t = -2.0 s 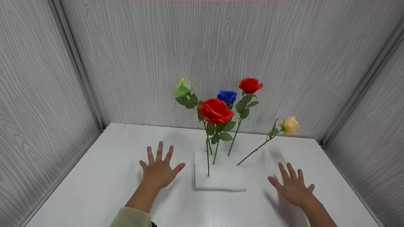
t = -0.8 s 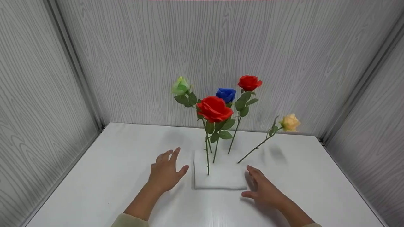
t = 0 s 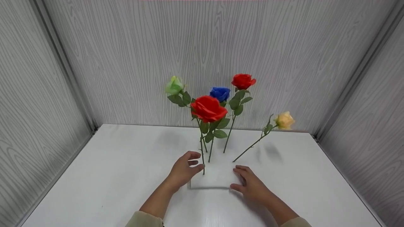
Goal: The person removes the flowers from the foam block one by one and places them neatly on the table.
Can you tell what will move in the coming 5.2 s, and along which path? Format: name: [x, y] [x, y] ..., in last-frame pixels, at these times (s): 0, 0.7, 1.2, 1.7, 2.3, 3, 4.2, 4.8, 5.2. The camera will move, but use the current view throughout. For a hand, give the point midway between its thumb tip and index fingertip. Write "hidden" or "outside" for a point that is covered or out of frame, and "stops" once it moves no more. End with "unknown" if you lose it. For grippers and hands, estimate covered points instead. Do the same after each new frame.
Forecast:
red rose: [204, 127] [207, 126] [210, 127] [205, 125] [199, 118] [191, 124] [156, 131] [144, 127] [145, 129]
left hand: [200, 157] [204, 156] [205, 156] [204, 154] [202, 150] [192, 159] [162, 168] [150, 166] [148, 165]

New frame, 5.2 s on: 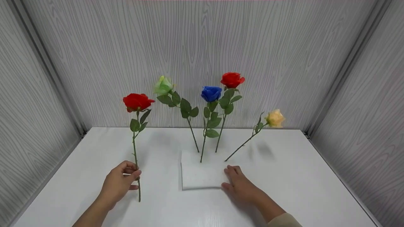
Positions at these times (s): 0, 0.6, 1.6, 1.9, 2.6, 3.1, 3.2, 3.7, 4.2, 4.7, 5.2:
red rose: [134, 130] [137, 138] [137, 150] [137, 152] [137, 153] [136, 154] stops
left hand: [138, 167] [132, 170] [131, 173] [132, 174] [131, 176] [129, 175] [129, 175] [134, 167] [157, 152] [187, 152] [198, 153]

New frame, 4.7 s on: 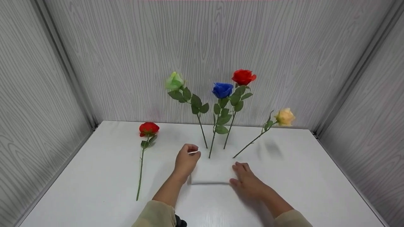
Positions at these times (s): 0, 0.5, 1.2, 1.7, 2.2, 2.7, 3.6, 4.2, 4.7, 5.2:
blue rose: [218, 116] [218, 116] [222, 121] [218, 122] [206, 120] [198, 115] [179, 108] [170, 113] [161, 117] [154, 122]
left hand: [196, 147] [207, 149] [211, 147] [210, 147] [208, 146] [204, 144] [186, 144] [175, 152] [164, 156] [155, 160]

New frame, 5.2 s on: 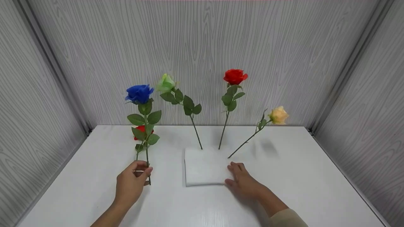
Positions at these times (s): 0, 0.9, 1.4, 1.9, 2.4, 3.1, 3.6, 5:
blue rose: [146, 125] [141, 135] [149, 142] [150, 147] [153, 154] [153, 156] stops
left hand: [149, 163] [141, 174] [144, 178] [145, 179] [145, 183] [145, 183] [145, 184] [167, 164]

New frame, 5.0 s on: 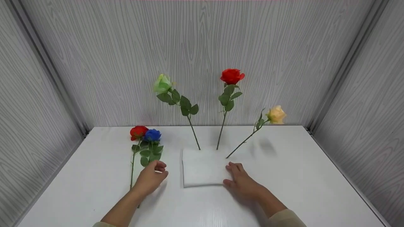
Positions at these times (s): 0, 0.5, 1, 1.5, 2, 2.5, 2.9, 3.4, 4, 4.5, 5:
light green rose: [184, 107] [184, 107] [184, 107] [184, 107] [181, 112] [172, 113] [172, 113] [174, 113] [182, 110] [186, 111] [183, 116]
left hand: [164, 166] [189, 151] [194, 143] [196, 140] [196, 140] [193, 137] [193, 138] [190, 140] [191, 144] [191, 149] [186, 156]

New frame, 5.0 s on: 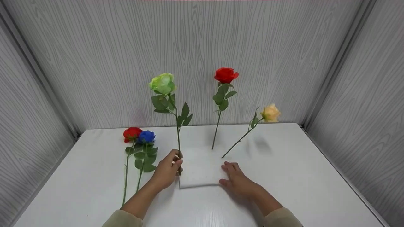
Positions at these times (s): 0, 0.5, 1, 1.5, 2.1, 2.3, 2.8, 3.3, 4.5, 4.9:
light green rose: [176, 117] [169, 123] [160, 132] [153, 137] [135, 140] [127, 140] [114, 147] [108, 154] [108, 162] [105, 163]
left hand: [181, 157] [174, 165] [162, 175] [151, 183] [135, 185] [127, 185] [115, 190] [110, 193] [105, 197] [105, 197]

